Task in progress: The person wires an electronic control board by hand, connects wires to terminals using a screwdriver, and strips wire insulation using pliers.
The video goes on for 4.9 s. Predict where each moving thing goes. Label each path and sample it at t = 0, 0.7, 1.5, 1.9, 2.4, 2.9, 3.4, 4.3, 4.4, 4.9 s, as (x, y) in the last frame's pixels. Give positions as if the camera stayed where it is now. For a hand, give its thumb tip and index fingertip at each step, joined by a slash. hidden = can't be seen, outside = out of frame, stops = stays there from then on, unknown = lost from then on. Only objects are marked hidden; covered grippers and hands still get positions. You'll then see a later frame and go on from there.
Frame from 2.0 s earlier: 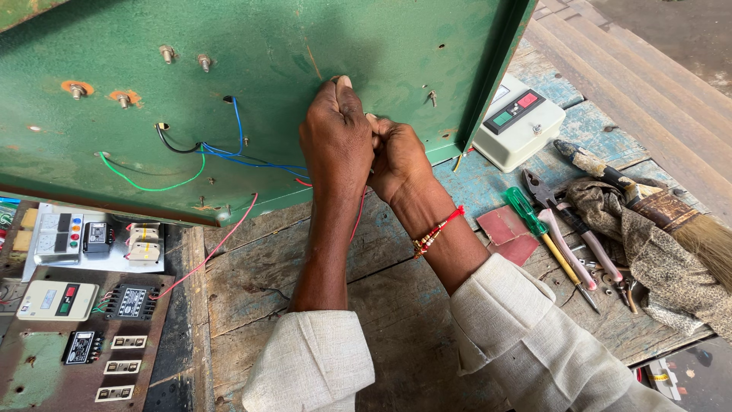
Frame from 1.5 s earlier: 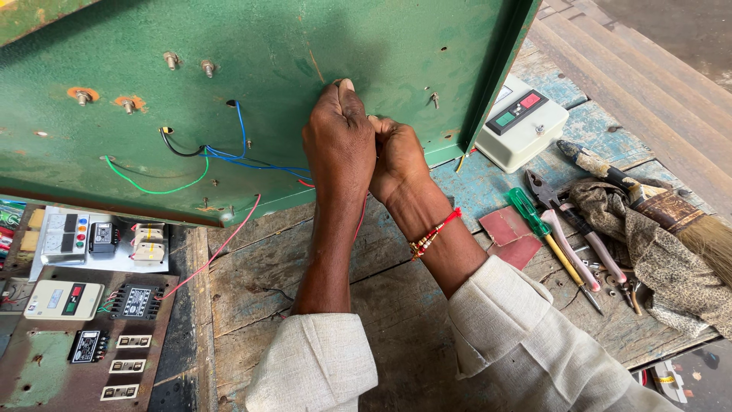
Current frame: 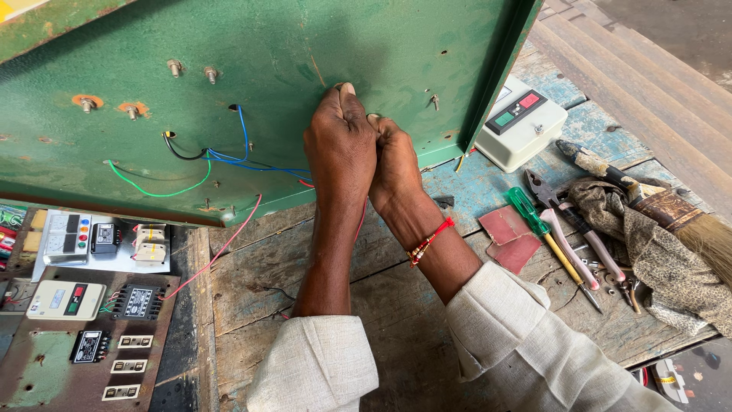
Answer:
left hand: (348, 88)/(361, 115) (349, 87)/(360, 112) (347, 87)/(359, 114) (349, 88)/(360, 115) (349, 88)/(361, 116) (348, 88)/(360, 117) (350, 88)/(362, 109) (345, 84)/(358, 110) (343, 83)/(356, 109) (405, 109)/(405, 126)
right hand: (372, 124)/(362, 125) (433, 118)/(419, 120) (417, 124)/(432, 119) (414, 129)/(435, 117) (414, 128)/(429, 123) (435, 96)/(431, 122) (433, 97)/(439, 110) (430, 102)/(430, 118) (431, 103)/(429, 116) (431, 102)/(432, 111)

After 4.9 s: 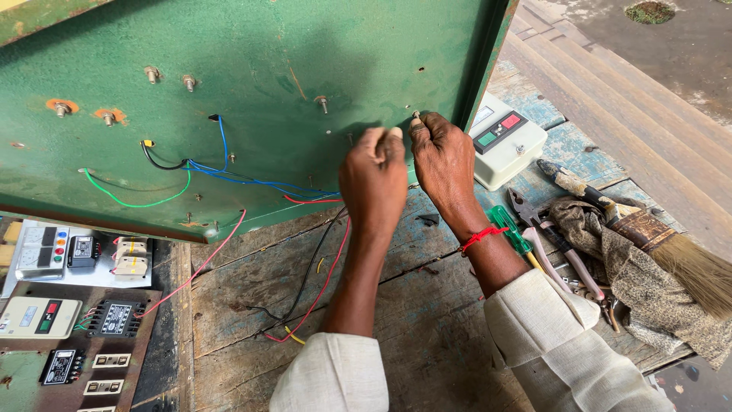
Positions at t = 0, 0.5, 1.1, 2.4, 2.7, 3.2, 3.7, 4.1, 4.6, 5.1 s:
left hand: (391, 128)/(391, 143) (409, 118)/(416, 123) (415, 114)/(415, 114) (412, 113)/(411, 116) (415, 114)/(413, 115) (421, 119)/(426, 115) (419, 120)/(427, 127) (415, 128)/(425, 128) (417, 115)/(422, 126) (416, 117)/(424, 122)
right hand: (417, 120)/(418, 128) (418, 127)/(425, 133) (422, 131)/(423, 129) (418, 131)/(423, 130) (418, 135)/(426, 133) (435, 115)/(427, 118) (426, 112)/(425, 120) stops

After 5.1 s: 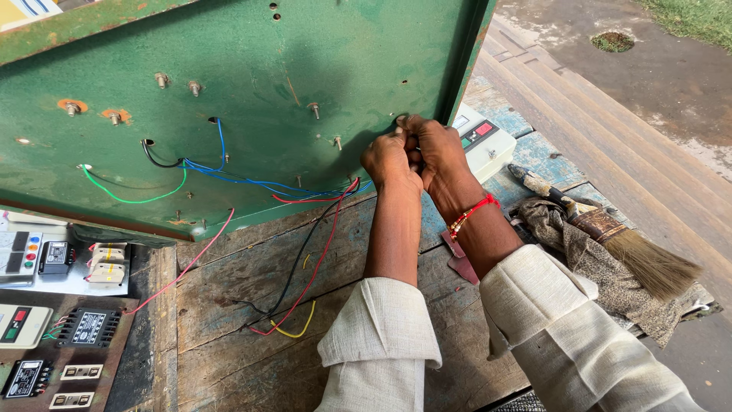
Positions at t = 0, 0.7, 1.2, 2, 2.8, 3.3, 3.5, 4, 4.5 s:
left hand: (397, 123)/(405, 128) (399, 123)/(407, 128) (399, 125)/(409, 128) (400, 128)/(407, 125) (337, 128)/(346, 140) (337, 133)/(350, 143) (336, 133)/(351, 145) (340, 136)/(347, 141) (337, 134)/(350, 139)

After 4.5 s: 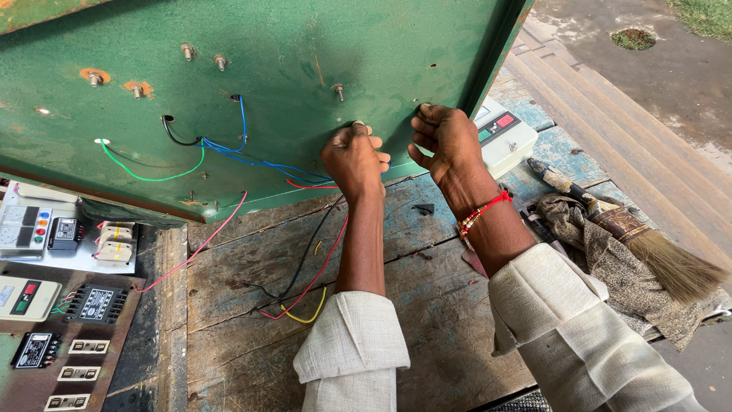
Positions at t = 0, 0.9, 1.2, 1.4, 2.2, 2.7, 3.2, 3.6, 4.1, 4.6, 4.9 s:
pliers with pink handles: (541, 230) (541, 230) (539, 254) (534, 246) (446, 226) (443, 197) (442, 183) (443, 183) (433, 190) (429, 198) (426, 192)
right hand: (428, 108)/(421, 112) (488, 180)/(503, 172) (504, 212)/(530, 209) (505, 215)/(532, 212) (432, 200)/(424, 201) (430, 228)/(431, 197) (439, 211)/(437, 196) (441, 202)/(442, 198) (438, 199)/(425, 192) (453, 190)/(416, 185) (439, 197)/(425, 187)

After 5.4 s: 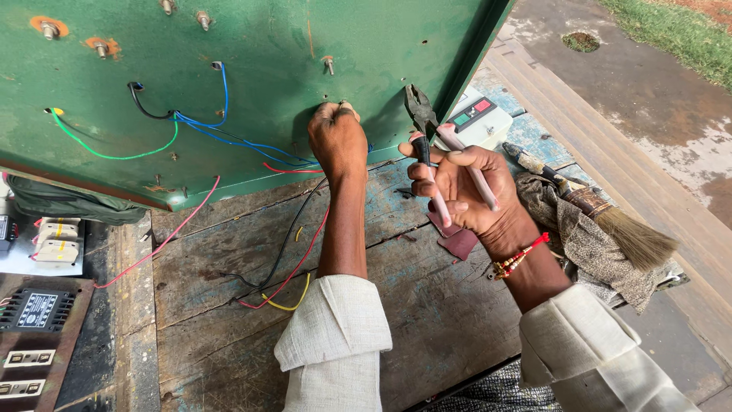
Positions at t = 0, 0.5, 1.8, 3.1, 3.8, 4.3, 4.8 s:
right hand: (449, 158)/(406, 150) (421, 178)/(424, 179) (433, 165)/(403, 155) (415, 171)/(412, 167) (422, 168)/(412, 164) (420, 169)/(415, 165) (415, 174)/(412, 166)

